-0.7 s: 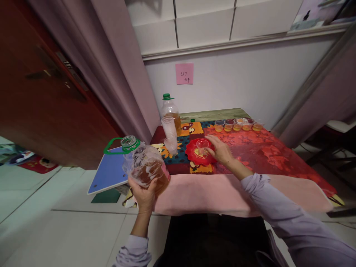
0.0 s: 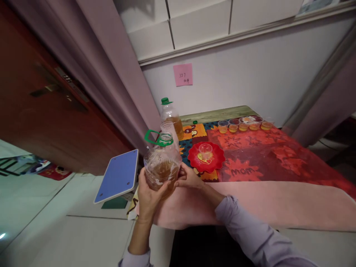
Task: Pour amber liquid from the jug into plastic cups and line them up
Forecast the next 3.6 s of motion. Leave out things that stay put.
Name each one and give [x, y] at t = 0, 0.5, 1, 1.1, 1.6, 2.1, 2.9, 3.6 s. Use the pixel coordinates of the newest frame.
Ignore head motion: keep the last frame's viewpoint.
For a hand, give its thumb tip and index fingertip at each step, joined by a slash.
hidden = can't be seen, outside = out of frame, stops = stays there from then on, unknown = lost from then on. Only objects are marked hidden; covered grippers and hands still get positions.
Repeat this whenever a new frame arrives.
open clear plastic jug with green handle: [162, 164] [178, 159] [181, 160] [181, 161] [184, 160] stops
left hand: [169, 180]/[148, 166] [182, 175]/[160, 157] [178, 176]/[162, 156] [178, 177]/[163, 156] [178, 175]/[168, 155] [178, 173]/[169, 154] [179, 173]/[171, 154] [179, 172]/[173, 152]
right hand: [173, 186]/[171, 165] [179, 180]/[178, 163] [179, 178]/[177, 161] [179, 178]/[177, 161] [182, 175]/[177, 161] [182, 173]/[178, 162] stops

